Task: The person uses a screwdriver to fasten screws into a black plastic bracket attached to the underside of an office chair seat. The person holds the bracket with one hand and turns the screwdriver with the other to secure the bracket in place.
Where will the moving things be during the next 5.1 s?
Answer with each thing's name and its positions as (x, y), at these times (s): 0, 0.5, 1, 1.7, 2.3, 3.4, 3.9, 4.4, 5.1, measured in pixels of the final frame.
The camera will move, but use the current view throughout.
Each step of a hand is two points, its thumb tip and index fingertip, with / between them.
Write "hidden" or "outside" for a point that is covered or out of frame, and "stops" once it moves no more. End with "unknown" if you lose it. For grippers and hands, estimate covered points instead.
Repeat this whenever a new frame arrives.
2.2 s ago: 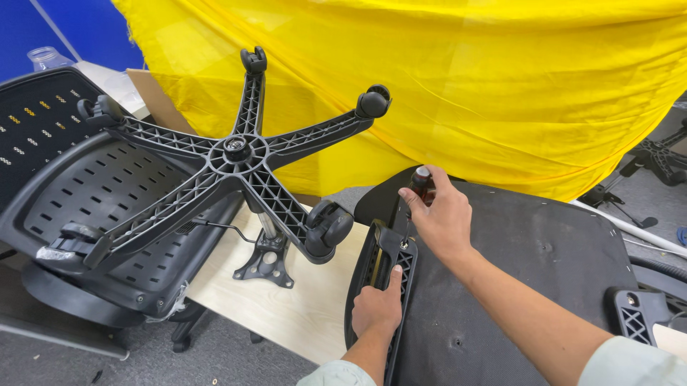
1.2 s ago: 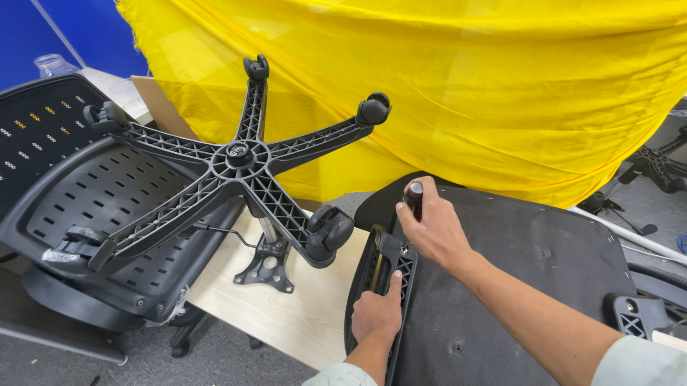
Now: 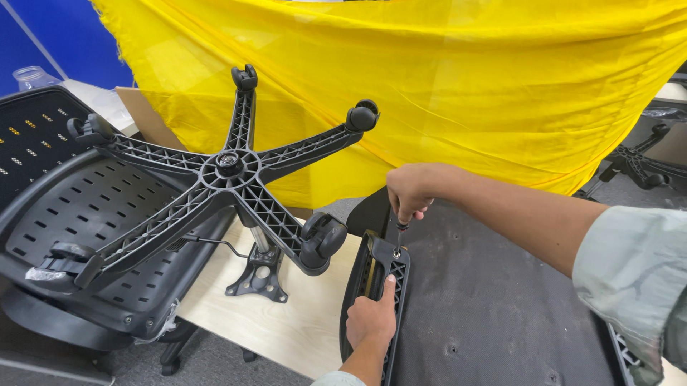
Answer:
left hand: (392, 278)/(376, 311) (393, 277)/(381, 310) (393, 278)/(378, 312) (397, 279)/(373, 304) (383, 293)/(368, 334) stops
right hand: (408, 222)/(407, 219) (404, 215)/(412, 215) (414, 224)/(405, 222) (424, 220)/(412, 223) (412, 224)/(411, 226) (394, 194)/(401, 189) (399, 205)/(413, 184) (401, 203)/(410, 182) (404, 199)/(416, 191)

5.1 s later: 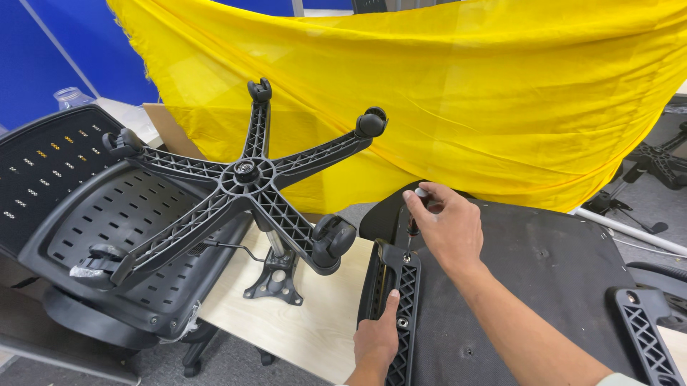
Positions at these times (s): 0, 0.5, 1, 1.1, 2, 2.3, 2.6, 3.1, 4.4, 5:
screwdriver with dark red handle: (415, 219) (421, 217) (426, 214) (426, 213) (425, 214) (420, 213) (420, 215) (423, 214) (430, 220) (426, 224)
right hand: (414, 197)/(426, 189) (419, 199)/(422, 181) (416, 205)/(429, 186) (420, 206)/(430, 186) (425, 191)/(429, 178) (421, 190)/(419, 177) (415, 191)/(418, 180) (428, 192)/(432, 179) (431, 196)/(446, 187) (429, 197)/(432, 194)

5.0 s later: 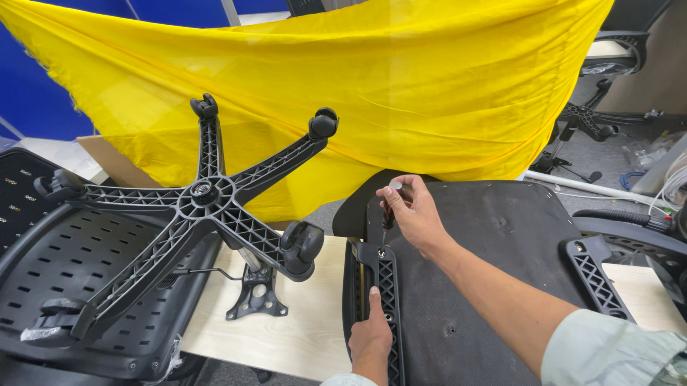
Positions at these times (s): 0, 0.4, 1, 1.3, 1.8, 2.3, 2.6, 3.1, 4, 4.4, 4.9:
left hand: (372, 288)/(374, 330) (372, 290)/(387, 337) stops
right hand: (386, 188)/(389, 184) (390, 183)/(388, 187) (395, 184)/(384, 190) (370, 192)/(380, 204) (380, 185)/(393, 184) (385, 195)/(393, 171) (389, 196)/(382, 181) (380, 200)/(395, 173) (391, 199)/(398, 176) (391, 197)/(400, 180) (397, 196)/(402, 179)

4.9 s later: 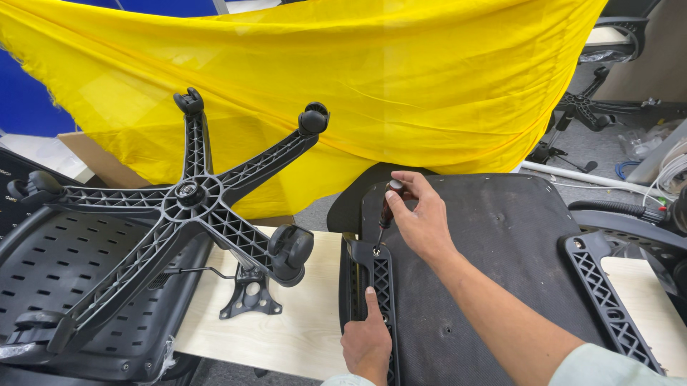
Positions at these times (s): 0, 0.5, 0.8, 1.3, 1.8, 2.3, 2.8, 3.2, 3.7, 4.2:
left hand: (369, 289)/(381, 335) (369, 288)/(382, 336) (368, 289)/(381, 335) (366, 289)/(379, 334) (364, 293)/(375, 339) (354, 297)/(373, 337) stops

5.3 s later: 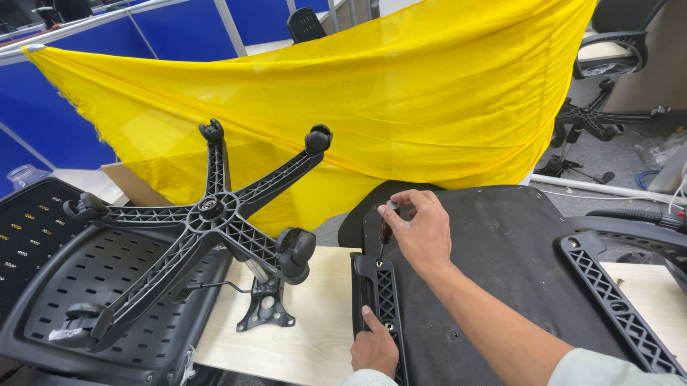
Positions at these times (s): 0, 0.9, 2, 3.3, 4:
right hand: (381, 209)/(394, 199) (386, 210)/(391, 192) (376, 212)/(382, 196) (369, 213)/(369, 192) (370, 204)/(368, 197)

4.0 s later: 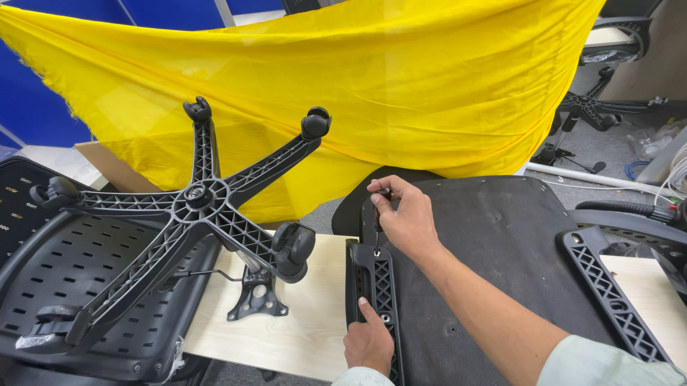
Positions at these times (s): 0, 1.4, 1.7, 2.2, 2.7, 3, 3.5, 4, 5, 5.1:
screwdriver with dark red handle: (380, 216) (368, 213) (378, 211) (388, 208) (391, 210) (390, 213) (392, 207) (388, 209) (380, 217) (379, 217)
left hand: (361, 300)/(374, 336) (361, 300)/(376, 336) (359, 300)/(373, 337) (363, 298)/(375, 337) (385, 275)/(364, 297) (400, 265)/(371, 288) (403, 266)/(374, 291) (393, 282)/(372, 301) stops
right hand: (375, 196)/(372, 188) (372, 183)/(360, 194) (360, 195)/(370, 195) (372, 204)/(383, 199) (378, 210)/(390, 201) (377, 220)/(396, 205) (378, 216)/(395, 205) (382, 217)/(394, 189) (379, 204)/(371, 186) (380, 203)/(369, 187)

